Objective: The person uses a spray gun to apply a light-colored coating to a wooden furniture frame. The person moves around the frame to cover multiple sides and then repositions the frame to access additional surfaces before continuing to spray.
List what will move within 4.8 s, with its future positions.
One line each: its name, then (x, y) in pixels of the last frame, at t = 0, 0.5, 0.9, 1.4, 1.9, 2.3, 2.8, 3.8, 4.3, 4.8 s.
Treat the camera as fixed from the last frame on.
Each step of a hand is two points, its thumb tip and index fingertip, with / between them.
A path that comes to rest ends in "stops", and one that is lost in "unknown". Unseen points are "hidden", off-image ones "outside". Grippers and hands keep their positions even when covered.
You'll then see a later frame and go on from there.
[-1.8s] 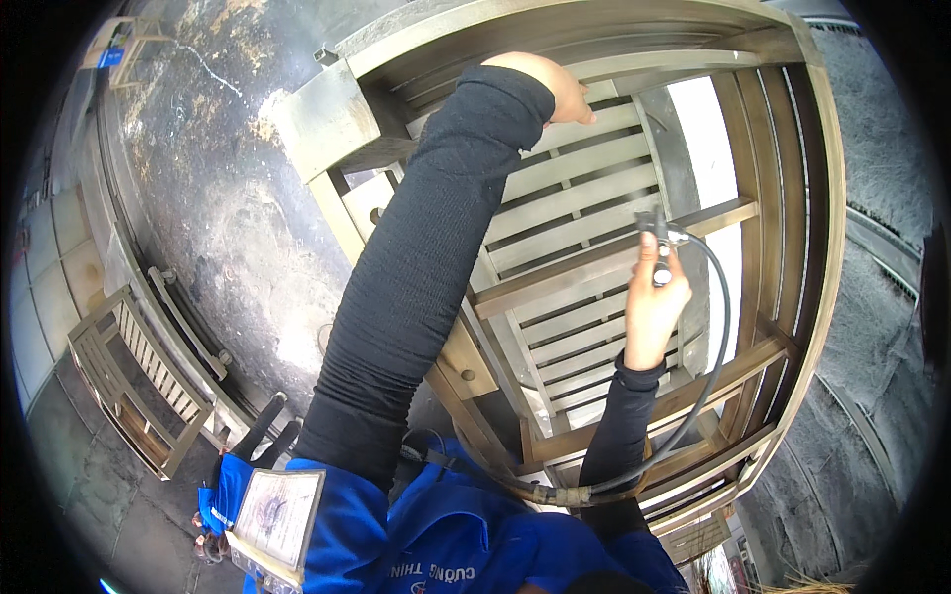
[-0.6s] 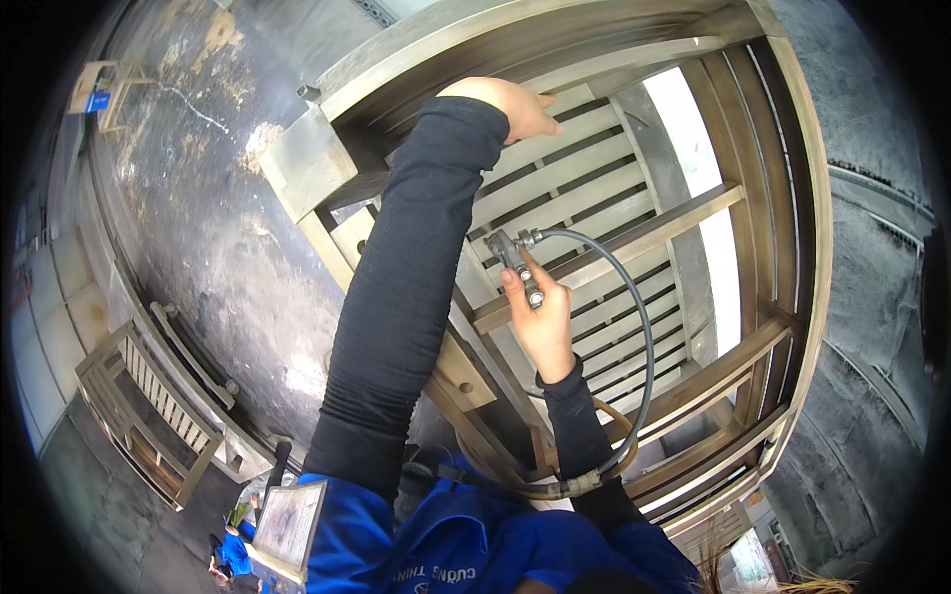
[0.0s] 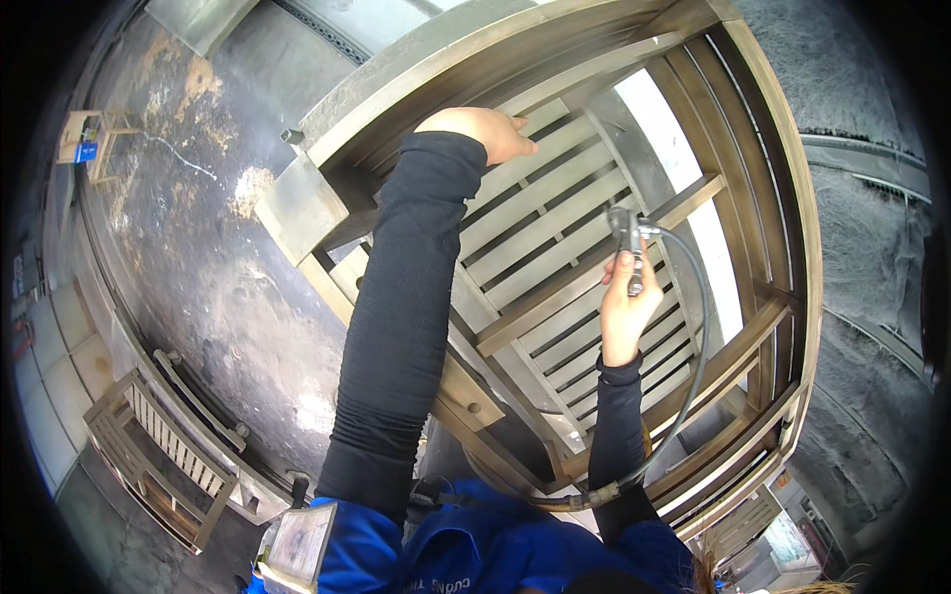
metal spray gun with hose: (629, 245) (633, 309) (557, 585) (360, 540) (366, 528) (396, 549) (408, 523) (412, 462) (495, 503) (414, 418)
slatted wooden bench frame: (572, 275) (572, 253) (611, 257) (601, 303) stops
left hand: (539, 149)/(520, 120) (547, 131)/(519, 113) (659, 179)/(628, 138) (355, 405)/(367, 381) (349, 469)/(364, 456) (287, 444)/(291, 421) (289, 443)/(295, 420) (289, 397)/(295, 371) (313, 424)/(318, 401) (268, 398)/(278, 397)
right hand: (620, 249)/(637, 229) (590, 343)/(651, 291) (506, 569)/(579, 588) (358, 534)/(369, 544) (362, 524)/(375, 530) (392, 549)/(405, 549) (404, 524)/(416, 521) (399, 466)/(419, 457) (494, 504)/(500, 499) (403, 426)/(420, 409)

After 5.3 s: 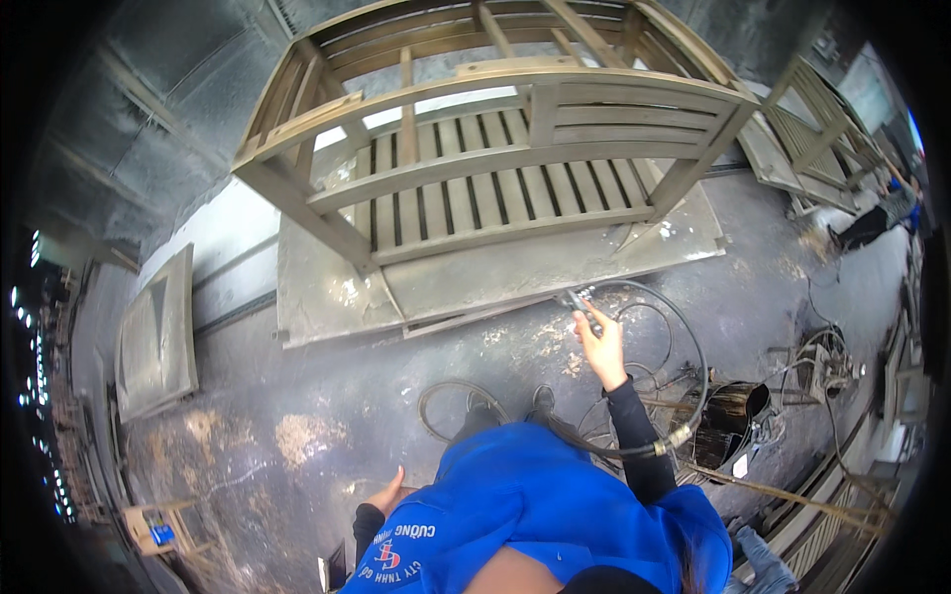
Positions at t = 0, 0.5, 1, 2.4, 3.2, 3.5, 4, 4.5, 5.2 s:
metal spray gun with hose: (582, 309) (760, 355) (717, 363) (480, 304) (599, 314) (645, 347) (618, 345) (455, 330) (395, 383)
left hand: (405, 469)/(428, 490) (516, 379)/(517, 358) (502, 418)/(499, 399) (492, 436)/(493, 425) (444, 432)/(442, 416) (443, 425)/(439, 409) (444, 431)/(440, 413) (433, 460)/(424, 446) (383, 493)/(388, 503)
right hand: (574, 314)/(580, 299) (758, 364)/(751, 350) (732, 389)/(708, 366) (496, 348)/(489, 277) (596, 323)/(605, 295) (636, 377)/(653, 330) (607, 348)/(617, 336) (456, 349)/(461, 321) (384, 397)/(396, 370)

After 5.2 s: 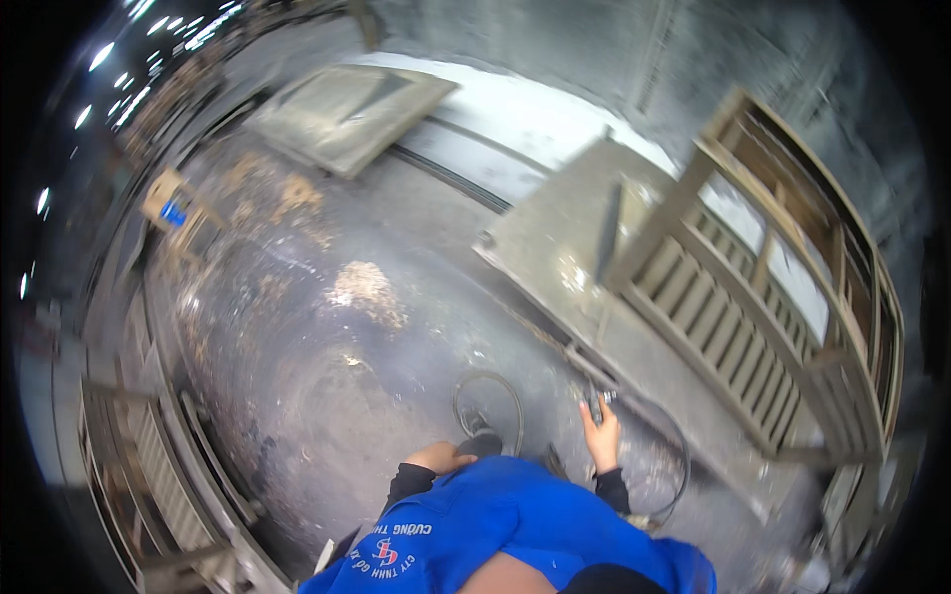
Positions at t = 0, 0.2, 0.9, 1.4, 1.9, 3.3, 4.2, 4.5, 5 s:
metal spray gun with hose: (596, 402) (566, 366) (414, 249) hidden hidden hidden hidden hidden hidden
left hand: (475, 459)/(455, 463) (442, 418)/(423, 433) (364, 372)/(364, 384) (290, 351)/(292, 369) (248, 295)/(255, 314) (215, 148)/(231, 149) (184, 186)/(187, 194) (171, 191)/(172, 203) (173, 207)/(176, 218)
right hand: (582, 404)/(601, 392) (550, 374)/(572, 356) (402, 264)/(417, 242) (241, 183)/(225, 195) (217, 180)/(211, 186) (184, 126)/(177, 131) (132, 176)/(138, 165) (130, 187)/(134, 178) (126, 198)/(128, 194)

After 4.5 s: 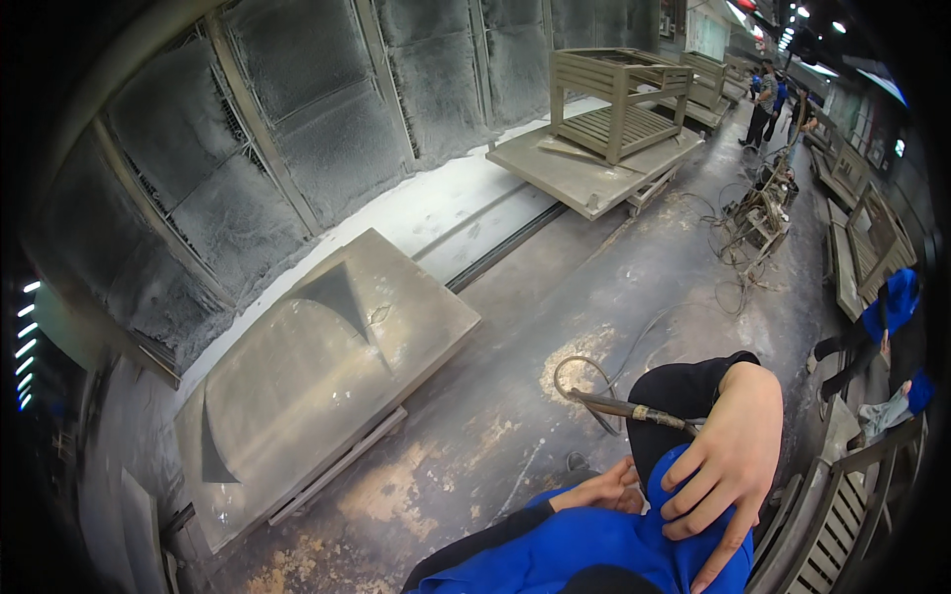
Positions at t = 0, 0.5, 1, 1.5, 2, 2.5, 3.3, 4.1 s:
metal spray gun with hose: hidden hidden hidden hidden (633, 362) (642, 371) (642, 368) (673, 358)
left hand: (618, 476)/(648, 454) (676, 403)/(694, 380) (687, 395)/(696, 391) (450, 444)/(432, 445) (559, 480)/(548, 481) (434, 465)/(428, 473) (379, 510)/(386, 516) (404, 510)/(409, 513)
right hand: (748, 528)/(695, 573) (807, 402)/(789, 445) (830, 344)/(815, 353) (549, 525)/(538, 522) (541, 579)/(537, 570) (510, 571)/(497, 568) (501, 582)/(490, 581) (583, 575)/(578, 579)

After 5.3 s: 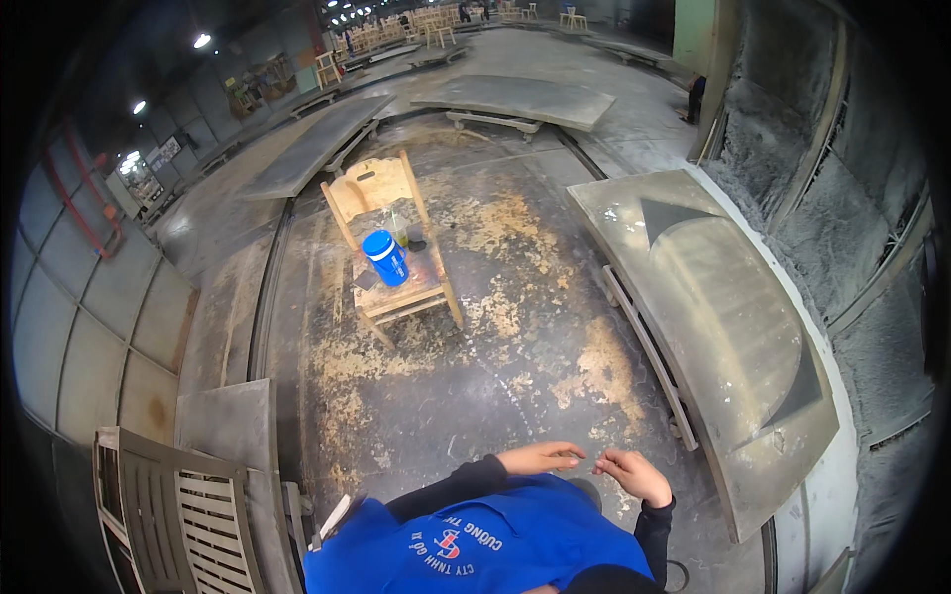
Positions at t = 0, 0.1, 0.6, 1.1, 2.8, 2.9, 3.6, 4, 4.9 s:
left hand: (575, 462)/(584, 459) (561, 455)/(572, 451) (543, 412)/(551, 408) (495, 306)/(503, 307) (400, 243)/(397, 259) (398, 239)/(395, 257) (433, 249)/(425, 262) (429, 259)/(418, 266) (413, 238)/(407, 253)
right hand: (596, 466)/(596, 470) (587, 452)/(589, 456) (544, 393)/(543, 388) (494, 299)/(495, 303) (379, 242)/(381, 232) (377, 241)/(380, 232) (383, 244)/(389, 236) (388, 244)/(394, 237) (397, 240)/(403, 233)

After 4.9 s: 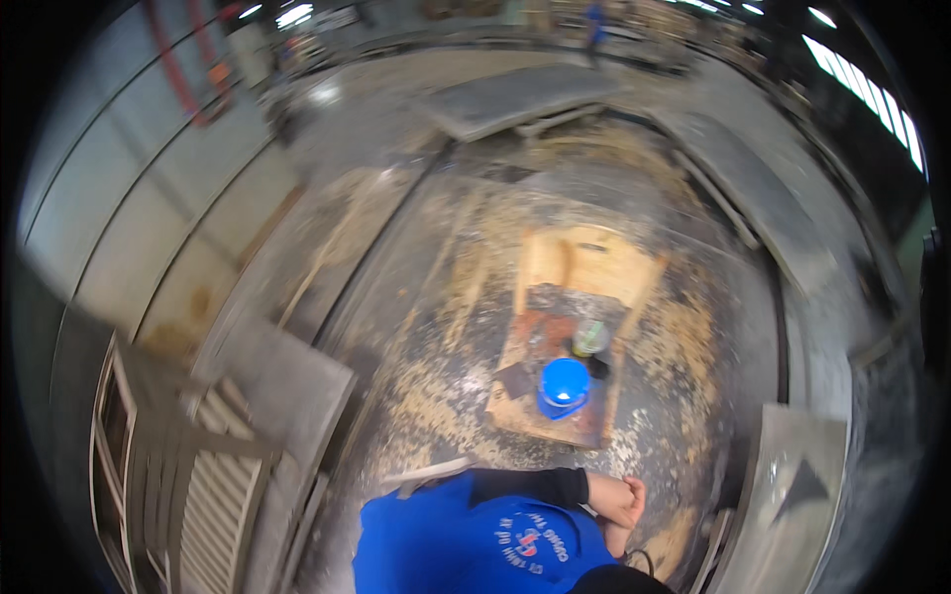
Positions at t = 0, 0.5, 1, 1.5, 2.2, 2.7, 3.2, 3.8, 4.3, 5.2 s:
left hand: (629, 524)/(607, 515) (623, 542)/(594, 533) (659, 592)/(636, 574) outside outside/(694, 585) (704, 585)/(694, 568) (702, 581)/(690, 563) (705, 582)/(692, 567) stops
right hand: (607, 489)/(619, 473) (617, 504)/(620, 496) (659, 555)/(662, 547) outside (715, 574)/(721, 569) (716, 555)/(719, 549) (711, 549)/(714, 543) (716, 547)/(719, 542) (719, 556)/(722, 552) (720, 560)/(723, 553)

